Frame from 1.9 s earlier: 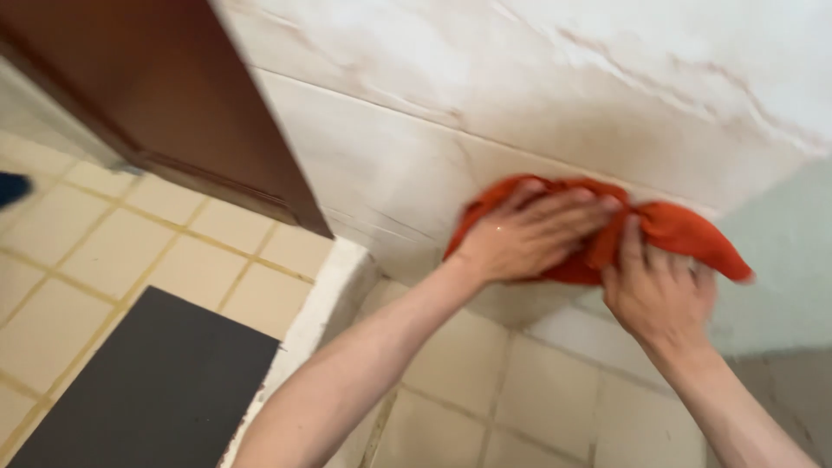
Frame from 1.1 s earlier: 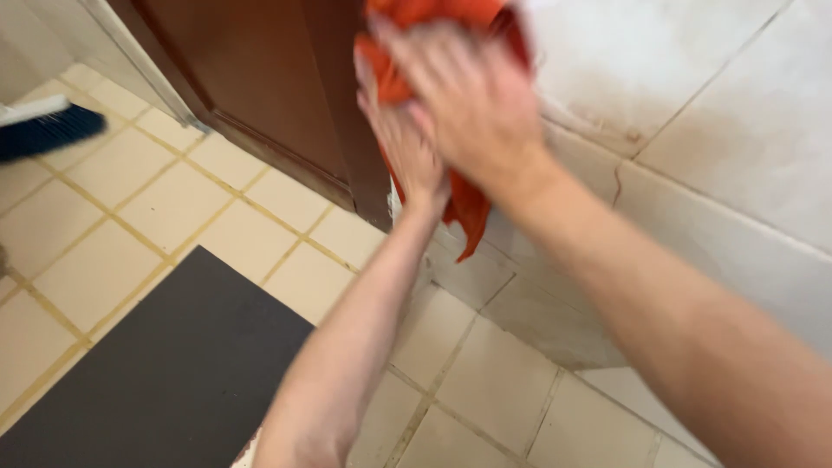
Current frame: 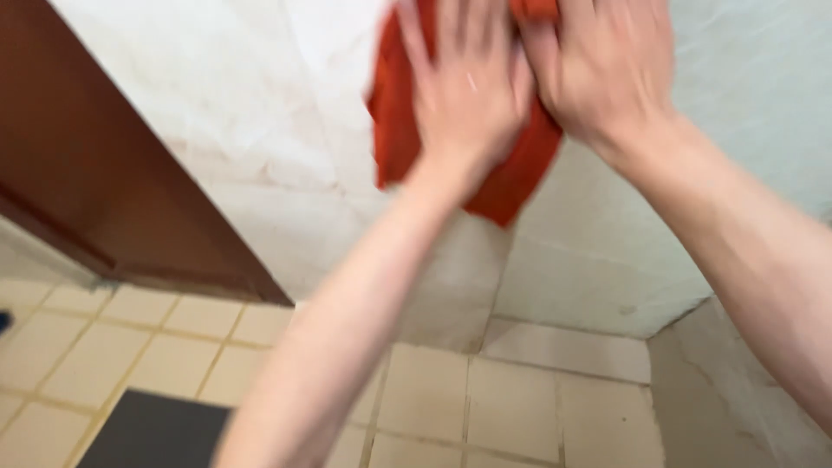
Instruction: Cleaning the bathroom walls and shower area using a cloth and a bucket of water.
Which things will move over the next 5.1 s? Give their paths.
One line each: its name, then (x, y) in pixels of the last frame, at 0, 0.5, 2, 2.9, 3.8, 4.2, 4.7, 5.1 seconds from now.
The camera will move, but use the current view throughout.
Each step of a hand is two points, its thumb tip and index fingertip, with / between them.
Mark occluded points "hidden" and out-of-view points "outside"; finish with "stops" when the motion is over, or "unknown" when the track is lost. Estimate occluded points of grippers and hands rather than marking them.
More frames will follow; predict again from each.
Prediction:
orange-red cleaning cloth: (474, 91) (494, 92) (614, 179) outside hidden hidden hidden hidden
right hand: (528, 34)/outside (592, 78)/(586, 48) (652, 132)/(636, 96) outside unknown

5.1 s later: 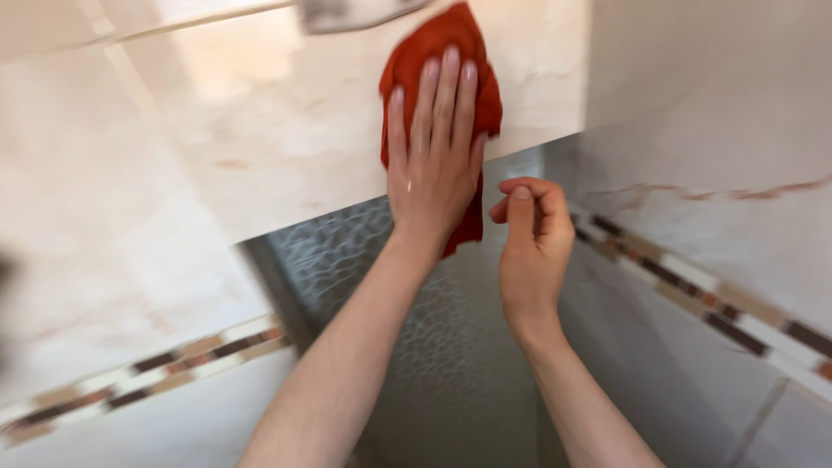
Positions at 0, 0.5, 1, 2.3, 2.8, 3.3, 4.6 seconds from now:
orange-red cleaning cloth: (441, 117) (524, 184) (375, 251) (409, 266) (343, 309) (519, 331) (410, 339)
left hand: (478, 118)/(469, 62) (533, 189)/(563, 158) (413, 254)/(387, 215) (397, 339)/(393, 301) (391, 447)/(390, 403) (479, 448)/(482, 414) (426, 431)/(415, 410)
right hand: (524, 190)/(506, 192) (570, 228)/(553, 228) (439, 260)/(430, 261) (383, 279)/(371, 244) (297, 346)/(291, 310) (490, 338)/(516, 309) (367, 369)/(375, 322)

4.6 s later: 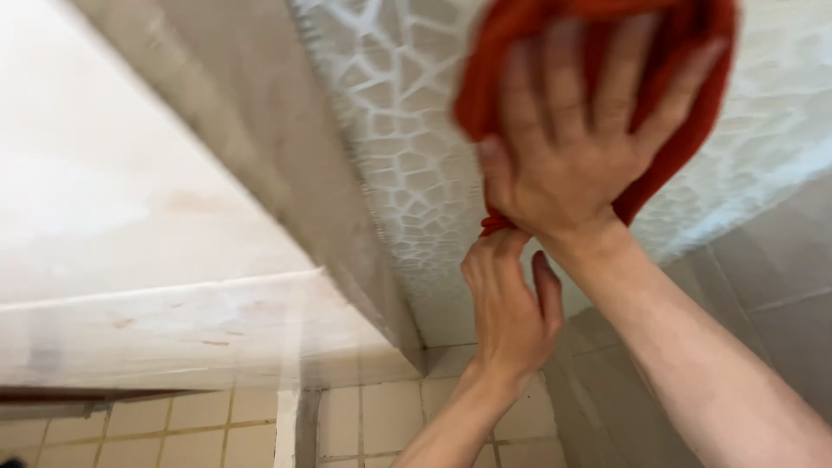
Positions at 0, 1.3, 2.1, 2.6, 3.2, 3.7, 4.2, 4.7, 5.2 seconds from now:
orange-red cleaning cloth: (591, 91) (733, 133) (509, 201) (459, 268) (599, 270) (475, 297) (578, 287) (529, 315) (474, 347)
left hand: (536, 265)/(529, 233) (636, 258)/(632, 206) (468, 312)/(469, 275) (477, 338)/(473, 304) (495, 355)/(500, 325) (469, 382)/(476, 356) (469, 383)/(473, 361) (468, 404)/(472, 387) (469, 408)/(474, 395)
right hand: (480, 141)/(510, 44) (700, 103)/(785, 50) (452, 223)/(464, 179) (442, 283)/(421, 278) (564, 268)/(591, 257) (458, 314)/(453, 312) (556, 296)/(557, 276) (537, 296)/(555, 297) (461, 360)/(462, 346)

